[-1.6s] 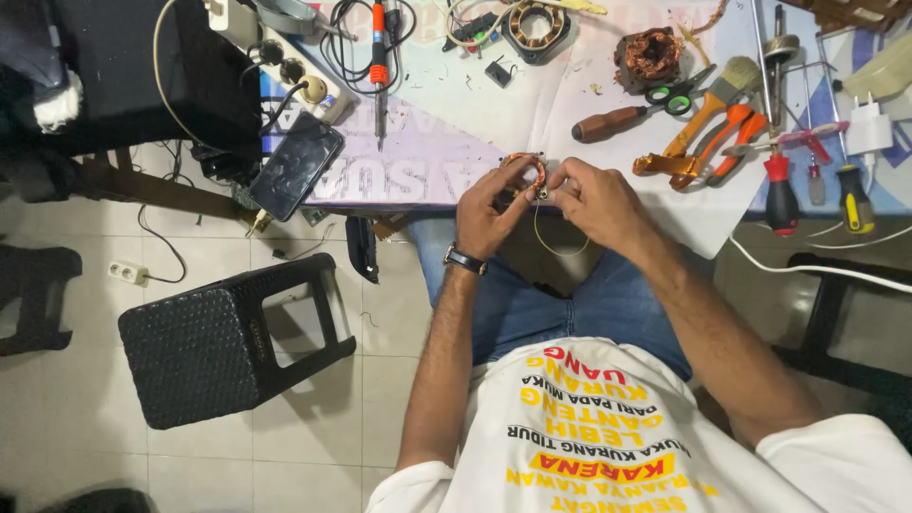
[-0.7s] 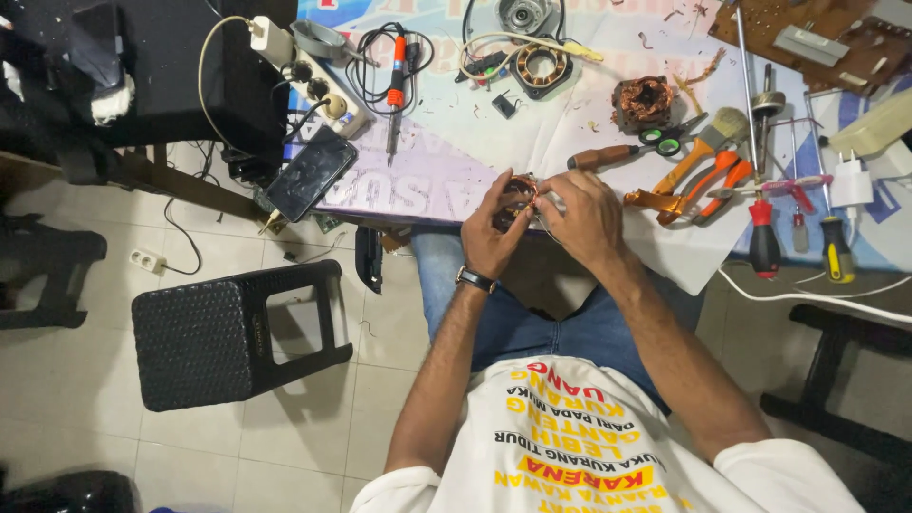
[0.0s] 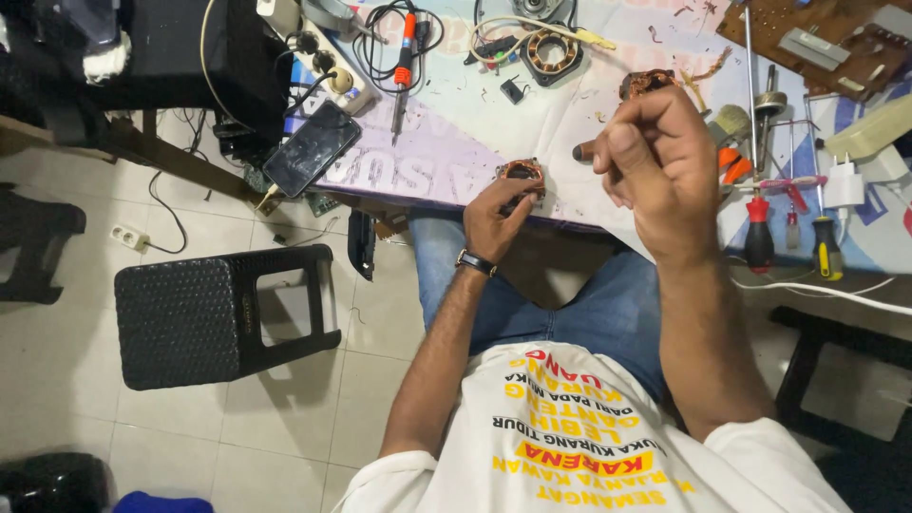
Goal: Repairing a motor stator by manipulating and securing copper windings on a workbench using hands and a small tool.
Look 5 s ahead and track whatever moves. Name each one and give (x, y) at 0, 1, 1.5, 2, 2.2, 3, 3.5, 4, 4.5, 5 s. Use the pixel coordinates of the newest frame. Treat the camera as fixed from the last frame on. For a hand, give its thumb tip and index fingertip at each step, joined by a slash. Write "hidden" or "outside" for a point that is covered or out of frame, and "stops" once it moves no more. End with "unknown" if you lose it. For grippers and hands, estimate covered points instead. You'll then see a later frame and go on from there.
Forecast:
thin strand of winding wire: (566, 171) (554, 239) (576, 245) (584, 234) (604, 223) (547, 232) (536, 243) (529, 247) stops
left hand: (534, 193)/(537, 184) (542, 195)/(544, 189) (546, 193)/(543, 185) (525, 180)/(525, 174) (525, 178)/(524, 172) (524, 183)/(524, 177) (523, 182)/(523, 176) (523, 181)/(523, 172) (525, 187)/(522, 164) (538, 189)/(533, 152)
right hand: (613, 126)/(616, 132) (568, 283)/(556, 284) (597, 293)/(593, 274) (628, 279)/(626, 271) (674, 261)/(675, 249) (558, 200)/(562, 201) (560, 191)/(560, 192) (551, 195)/(551, 202) (543, 198)/(547, 203) (543, 201)/(550, 197)

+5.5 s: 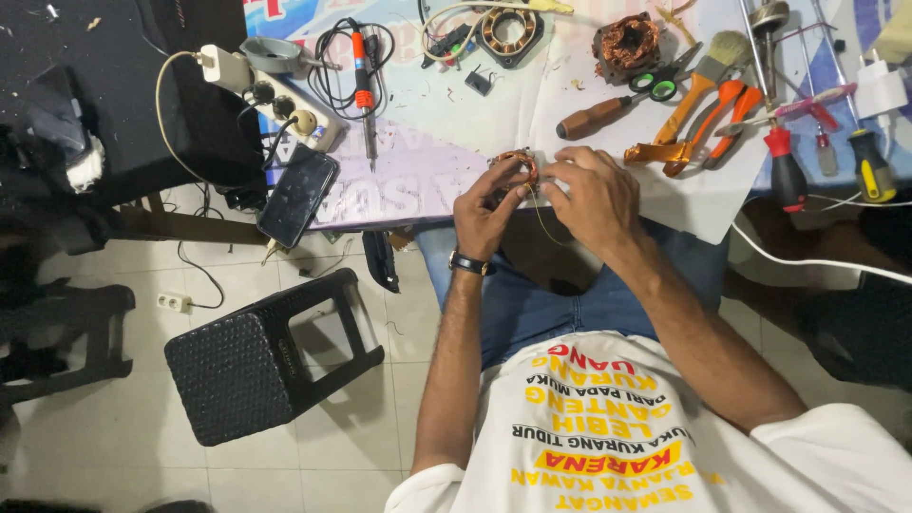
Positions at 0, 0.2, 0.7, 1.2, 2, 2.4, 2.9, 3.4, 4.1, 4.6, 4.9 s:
small motor stator with copper windings: (514, 172) (509, 172) (515, 172) (518, 175) (532, 182) (532, 176) (535, 177) (519, 170) (514, 173) stops
thin strand of winding wire: (546, 232) (547, 232) (584, 204) (573, 211) (568, 222) (569, 217) (559, 231) (567, 235) (570, 212) (574, 128) (577, 133)
left hand: (527, 188)/(517, 157) (527, 189)/(515, 155) (527, 186)/(520, 169) (528, 188)/(524, 172) (533, 178)/(533, 176) (546, 191)/(545, 181) (547, 194)/(546, 183) (512, 178)/(514, 169) (515, 183)/(515, 172) stops
right hand: (546, 185)/(546, 174) (528, 178)/(529, 175) (652, 165)/(647, 171) (595, 223)/(593, 213) (599, 257)/(587, 258) (594, 253)/(580, 250) (583, 280)/(568, 277) (617, 286)/(609, 280) (596, 231)/(594, 226) (571, 178)/(581, 186) (568, 171)/(575, 181)

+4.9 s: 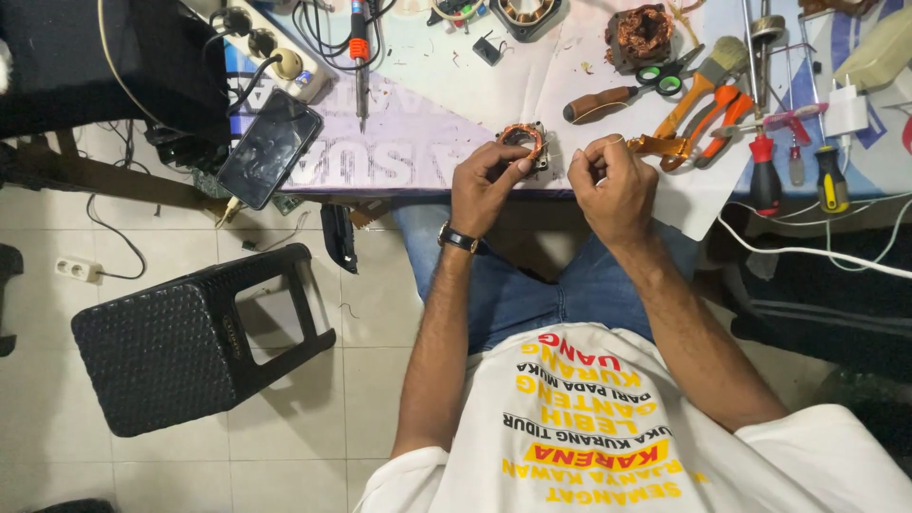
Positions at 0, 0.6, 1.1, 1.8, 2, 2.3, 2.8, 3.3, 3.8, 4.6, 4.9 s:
small motor stator with copper windings: (523, 147) (524, 146) (525, 147) (530, 145) (528, 144) (531, 148) (530, 145) (534, 144) (538, 144) (537, 145) (544, 148)
thin strand of winding wire: (598, 111) (590, 171) (584, 192) (585, 196) (585, 187) (583, 183) (578, 163) (604, 164) (578, 177) (571, 193) (577, 203)
left hand: (530, 161)/(530, 150) (530, 160)/(531, 146) (533, 164)/(532, 149) (536, 165)/(529, 137) (534, 165)/(516, 142) (540, 166)/(524, 145) (541, 165)/(529, 145) (544, 165)/(542, 149) (548, 164)/(555, 154) (546, 163)/(551, 153) (553, 165)/(556, 154)
right hand: (583, 150)/(590, 161) (562, 172)/(570, 178) (542, 187)/(549, 189) (538, 191)/(543, 189) (544, 182)/(546, 181) (547, 181)/(552, 177) (545, 157)/(547, 143) (677, 117)/(666, 126) (600, 197)/(601, 182) (591, 218)/(575, 229) (593, 232)/(579, 235)

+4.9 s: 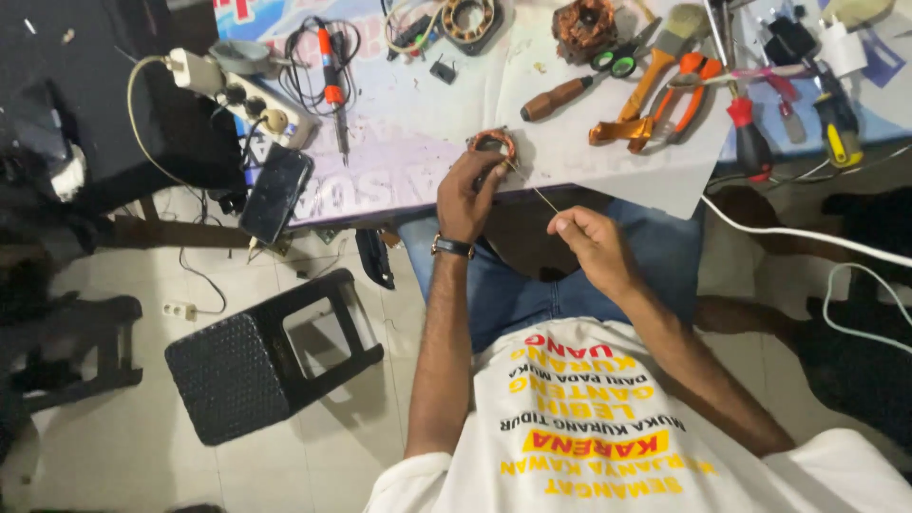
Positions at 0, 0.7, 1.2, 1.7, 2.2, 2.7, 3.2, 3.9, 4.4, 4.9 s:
thin strand of winding wire: (542, 197) (567, 205) (547, 179) (512, 178) (506, 180) (507, 163) (510, 160) (511, 168) (502, 193) (513, 205)
left hand: (504, 165)/(506, 155) (511, 161)/(507, 156) (509, 162)/(504, 158) (497, 165)/(494, 158) stops
right hand: (561, 222)/(549, 227) (602, 241)/(599, 235) (583, 192)/(582, 188) (532, 176)/(529, 175) (534, 183)/(529, 183) (535, 170)/(533, 170) (536, 168)/(534, 168) (539, 160)/(539, 158) (526, 163)/(524, 158) (551, 166)/(518, 143)

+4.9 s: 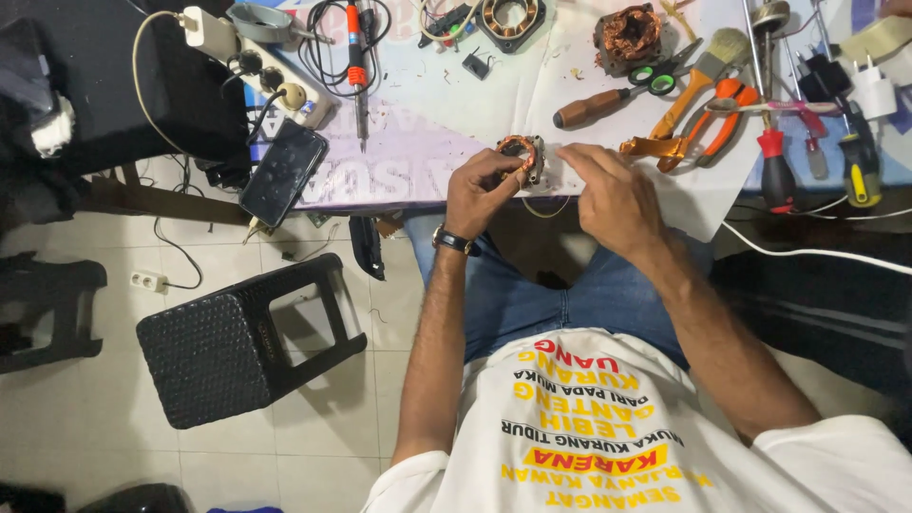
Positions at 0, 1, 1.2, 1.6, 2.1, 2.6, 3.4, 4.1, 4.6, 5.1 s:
thin strand of winding wire: (544, 215) (576, 172) (562, 188) (538, 202) (557, 209) (573, 217) (570, 216) (540, 190) stops
left hand: (527, 174)/(526, 161) (529, 171)/(527, 161) (529, 173)/(527, 163) (540, 179)/(538, 169) (548, 176)/(541, 166) (547, 174)/(541, 171) (530, 167)/(528, 160) (521, 174)/(521, 162) stops
right hand: (588, 179)/(558, 153) (619, 158)/(616, 162) (596, 197)/(595, 177) (546, 220)/(533, 232) (560, 253)/(556, 235) (602, 256)/(588, 249) (606, 260)/(600, 254) (561, 198)/(556, 199) (551, 201)/(545, 201) (547, 207)/(541, 204)

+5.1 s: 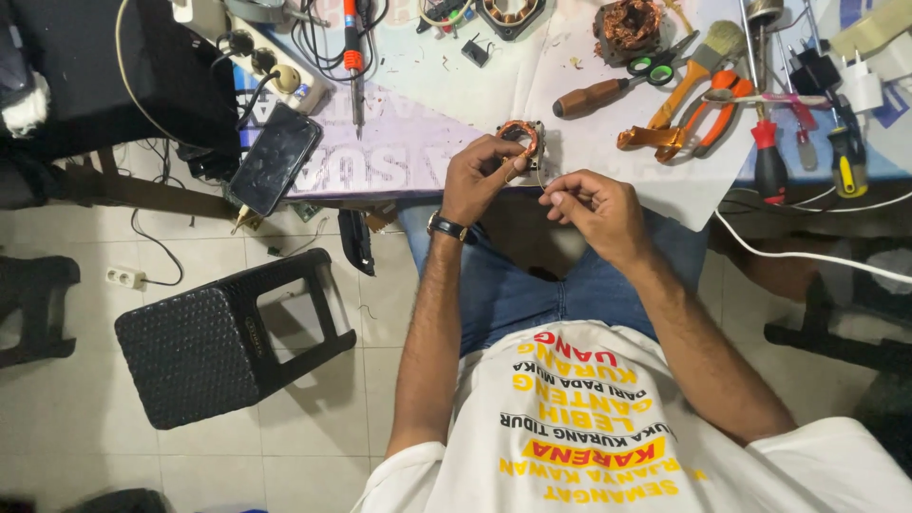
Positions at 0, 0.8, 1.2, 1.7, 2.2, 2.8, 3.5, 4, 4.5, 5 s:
small motor stator with copper windings: (519, 145) (519, 147) (520, 146) (521, 140) (522, 141) (525, 141) stops
thin strand of winding wire: (540, 178) (545, 202) (547, 197) (549, 197) (555, 166) (583, 154) (545, 175) (555, 180) (573, 199) (595, 199)
left hand: (528, 160)/(526, 148) (532, 164)/(524, 131) (532, 164)/(510, 109) (537, 159)/(539, 144) (535, 160)/(540, 145) (537, 159)/(541, 142) (543, 164)/(544, 150) stops
right hand: (552, 194)/(544, 192) (575, 161)/(553, 149) (529, 147)/(526, 142) (572, 190)/(566, 182) (547, 151)/(542, 152) (691, 134)/(668, 165) (545, 185)/(536, 197) (568, 202)/(557, 208) (590, 227)/(587, 217) (621, 198)/(628, 194)

